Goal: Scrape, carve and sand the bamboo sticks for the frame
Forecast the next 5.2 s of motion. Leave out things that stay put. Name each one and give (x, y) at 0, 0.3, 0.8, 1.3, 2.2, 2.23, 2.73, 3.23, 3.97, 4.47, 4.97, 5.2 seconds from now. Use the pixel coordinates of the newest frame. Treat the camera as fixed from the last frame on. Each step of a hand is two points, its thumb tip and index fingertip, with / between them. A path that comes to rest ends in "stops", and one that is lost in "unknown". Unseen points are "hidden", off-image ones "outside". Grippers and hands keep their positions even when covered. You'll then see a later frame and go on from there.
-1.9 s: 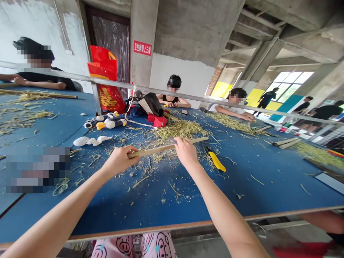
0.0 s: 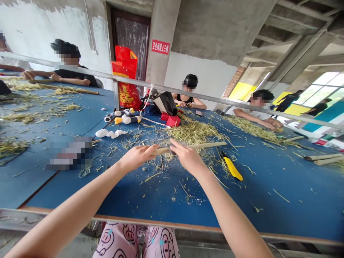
long pale bamboo strip: (187, 148) (182, 146) (179, 146) (179, 146) (179, 144) (179, 144) (178, 145) (179, 143) (177, 143) (178, 143) (176, 143) (175, 142)
dark sanding block: (172, 148) (193, 144) (169, 145) (190, 144) hidden hidden hidden hidden hidden hidden hidden hidden
left hand: (154, 157)/(157, 148) (154, 152)/(150, 153) (154, 154)/(151, 150) (154, 153)/(151, 150) (149, 150)/(150, 143) (149, 150)/(150, 143) (146, 149)/(148, 142) stops
right hand: (180, 152)/(170, 149) (193, 145)/(189, 142) (184, 151)/(173, 145) (193, 150)/(182, 144) (208, 144)/(203, 142) (207, 145)/(201, 142) (207, 145)/(201, 143) (218, 143)/(215, 143) (198, 142)/(197, 142) (205, 141)/(208, 138) stops

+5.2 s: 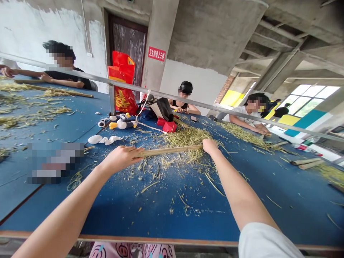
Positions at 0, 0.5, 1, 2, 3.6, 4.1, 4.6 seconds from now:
right hand: (201, 148)/(204, 145) (187, 151)/(186, 152) (202, 148)/(204, 145) (204, 145)/(204, 147) unknown

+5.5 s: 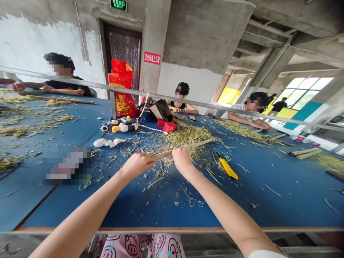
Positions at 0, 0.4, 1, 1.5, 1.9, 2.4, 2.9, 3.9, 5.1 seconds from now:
long pale bamboo strip: (180, 150) (181, 152) (182, 152) (182, 152) (182, 152) (181, 152) (175, 156) (158, 131) (182, 136)
left hand: (153, 162)/(151, 157) (155, 164)/(154, 158) (154, 164)/(157, 158) (155, 166)/(159, 159) (156, 167)/(159, 160) (160, 167)/(158, 162) (158, 165)/(157, 173) (155, 150)/(154, 154) (166, 165)/(162, 167)

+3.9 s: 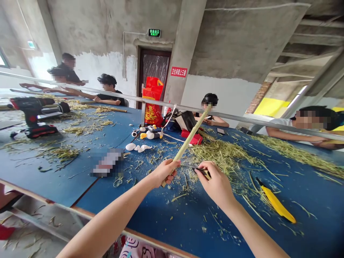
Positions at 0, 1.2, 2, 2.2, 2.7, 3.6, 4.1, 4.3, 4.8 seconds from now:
long pale bamboo strip: (186, 143) (213, 152) (196, 154) (197, 153) (211, 158) (206, 165) (206, 163) (208, 162) (211, 159)
dark sanding block: (204, 172) (205, 166) (194, 175) (199, 170) (188, 180) (205, 169) (211, 167) (190, 179) (187, 178)
left hand: (182, 162)/(179, 166) (194, 180)/(188, 181) (192, 176)/(184, 176) (192, 177)/(183, 177) (195, 187)/(185, 184) (195, 185)/(188, 186) (195, 184)/(188, 183) stops
right hand: (199, 169)/(199, 166) (202, 165)/(207, 157) (197, 169)/(193, 161) (195, 169)/(196, 159) (193, 172)/(193, 172) (202, 167)/(201, 168) (206, 164)/(206, 167) (192, 175)/(190, 174) (192, 174)/(191, 173)

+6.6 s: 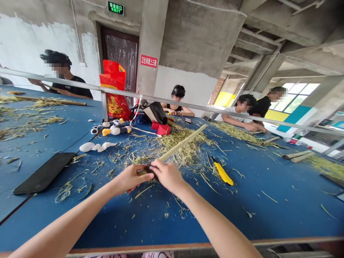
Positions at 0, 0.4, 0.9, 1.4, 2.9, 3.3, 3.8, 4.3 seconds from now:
long pale bamboo strip: (174, 150) (170, 146) (172, 136) (182, 141) (181, 146) (184, 147) (180, 146) (178, 140)
dark sanding block: (152, 168) (177, 154) (166, 156) (172, 151) (177, 150) (187, 146) (177, 149) (163, 155)
left hand: (155, 175)/(152, 172) (153, 171)/(150, 164) (148, 165)/(148, 159) (149, 168)/(148, 168) (150, 170)/(145, 174) (151, 170)/(146, 174) (150, 169)/(146, 171) (154, 167)/(148, 178)
right hand: (156, 164)/(156, 163) (176, 150)/(176, 152) (169, 150)/(166, 149) (182, 146)/(173, 144) (175, 147)/(175, 147) (184, 142)/(185, 142) (177, 146)/(178, 145) (164, 151)/(163, 150)

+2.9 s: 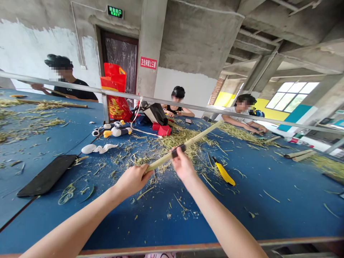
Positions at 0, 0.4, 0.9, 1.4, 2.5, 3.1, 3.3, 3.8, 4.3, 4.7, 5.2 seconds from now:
long pale bamboo strip: (183, 147) (186, 147) (181, 147) (179, 141) (180, 146) (165, 130) (158, 130) (147, 136) (146, 137) (145, 137) (141, 137)
dark sanding block: (178, 150) (188, 146) (179, 150) (164, 156) (176, 151) (197, 147) (188, 148) (185, 150) (177, 153) (150, 149) (139, 150)
left hand: (152, 171)/(147, 175) (153, 171)/(148, 175) (152, 170)/(148, 172) (156, 168)/(150, 179) (156, 172)/(151, 179) (149, 159)/(151, 167) (146, 158)/(147, 165) (143, 157)/(145, 164) (143, 158)/(142, 161) (143, 156)/(143, 155) (143, 157)/(142, 158)
right hand: (176, 147)/(177, 148) (185, 143)/(186, 143) (178, 147)/(179, 146) (166, 152)/(165, 151) (174, 148)/(175, 149) (202, 144)/(200, 145) (191, 144)/(190, 145) (184, 146)/(186, 147) (175, 155)/(178, 147) (151, 154)/(146, 144) (139, 153)/(135, 148)

